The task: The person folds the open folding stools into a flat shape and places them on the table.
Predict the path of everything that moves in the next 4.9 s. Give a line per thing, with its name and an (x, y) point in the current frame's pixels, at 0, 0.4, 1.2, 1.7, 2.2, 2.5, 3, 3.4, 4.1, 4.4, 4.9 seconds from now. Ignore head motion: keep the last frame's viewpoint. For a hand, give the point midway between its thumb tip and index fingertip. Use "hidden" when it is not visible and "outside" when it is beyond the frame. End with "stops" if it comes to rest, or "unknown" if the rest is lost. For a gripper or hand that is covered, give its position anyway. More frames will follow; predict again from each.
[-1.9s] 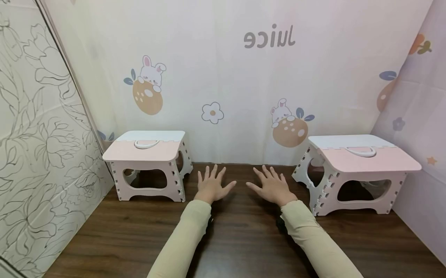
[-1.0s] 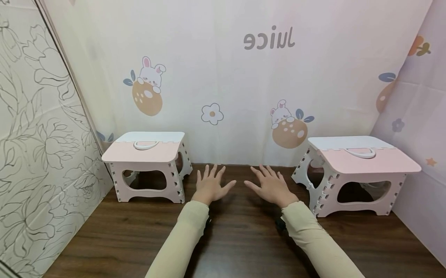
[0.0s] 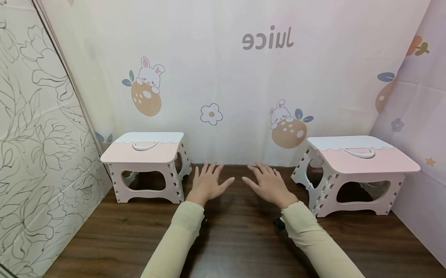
left hand: (235, 171) (233, 170) (231, 166) (225, 162) (217, 159) (211, 156) (197, 152) (186, 151) (159, 149) (148, 150) (128, 152)
right hand: (253, 173) (253, 172) (250, 169) (244, 169) (236, 169) (230, 169) (219, 169) (212, 170) (200, 169) (195, 169) (188, 170)

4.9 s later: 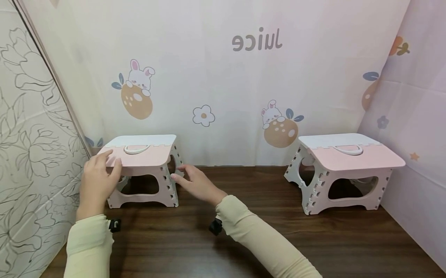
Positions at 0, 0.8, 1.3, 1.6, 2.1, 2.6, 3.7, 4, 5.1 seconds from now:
left hand: (119, 156) (101, 159) (107, 161) (108, 162) (109, 164) (108, 163) (107, 163) (106, 163) (111, 162)
right hand: (181, 172) (178, 172) (177, 169) (175, 168) (168, 164) stops

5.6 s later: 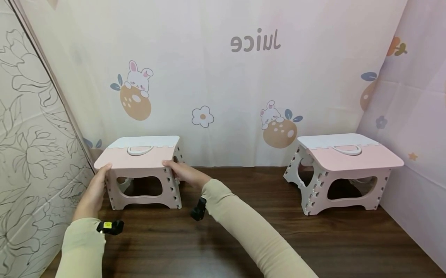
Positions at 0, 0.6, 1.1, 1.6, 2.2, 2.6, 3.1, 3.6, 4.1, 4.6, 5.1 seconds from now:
pink and white folding stool: (140, 165) (143, 166) (146, 165) (149, 165) (152, 165) (153, 165) (156, 165) (160, 165) (164, 164) (167, 165) (171, 164)
left hand: (111, 164) (114, 164) (118, 162) (123, 162) (127, 162) (128, 163) (133, 163) (138, 162) (141, 160) (145, 161) (149, 160)
right hand: (168, 165) (171, 164) (175, 163) (179, 163) (182, 164) (184, 165) (187, 165) (192, 166) (195, 165) (198, 165) (203, 164)

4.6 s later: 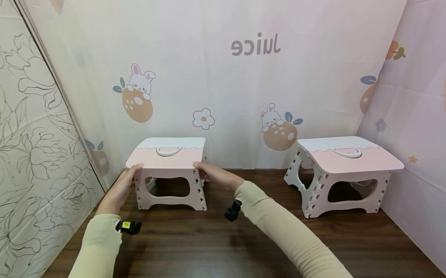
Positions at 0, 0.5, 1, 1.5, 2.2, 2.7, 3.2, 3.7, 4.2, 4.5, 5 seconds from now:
pink and white folding stool: (168, 166) (172, 166) (176, 166) (180, 166) (185, 166) (191, 166) (196, 166) (200, 166) (200, 166) (201, 166) (206, 166)
left hand: (146, 162) (150, 162) (155, 161) (159, 161) (164, 161) (170, 162) (176, 163) (178, 164) (178, 163) (180, 164) (186, 164)
right hand: (199, 166) (204, 166) (208, 165) (213, 166) (219, 166) (225, 166) (231, 166) (234, 165) (234, 163) (234, 163) (241, 162)

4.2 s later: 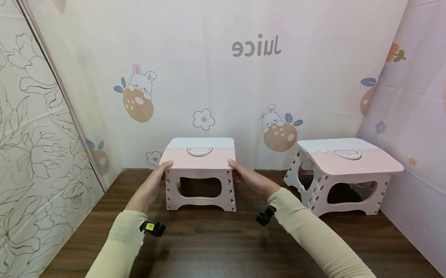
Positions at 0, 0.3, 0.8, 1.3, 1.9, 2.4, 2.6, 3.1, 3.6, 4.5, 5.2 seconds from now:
pink and white folding stool: (200, 166) (201, 166) (206, 166) (210, 166) (215, 166) (219, 167) (220, 167) (223, 167) stops
left hand: (178, 163) (180, 164) (186, 164) (190, 164) (195, 163) (198, 163) (200, 162) (203, 162) unknown
right hand: (234, 164) (234, 164) (241, 163) (245, 163) (251, 162) (256, 162) (257, 162) (261, 162) (262, 161) (266, 165) (268, 175)

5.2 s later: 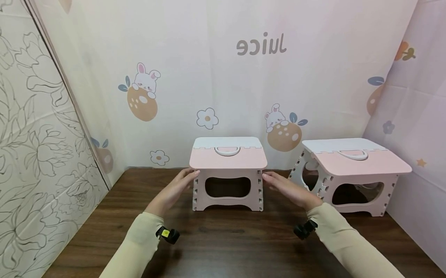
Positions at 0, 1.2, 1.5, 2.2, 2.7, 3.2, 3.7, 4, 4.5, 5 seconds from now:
left hand: (202, 171) (207, 187) (207, 189) (208, 192) stops
right hand: (272, 175) (266, 188) (264, 190) (263, 189) stops

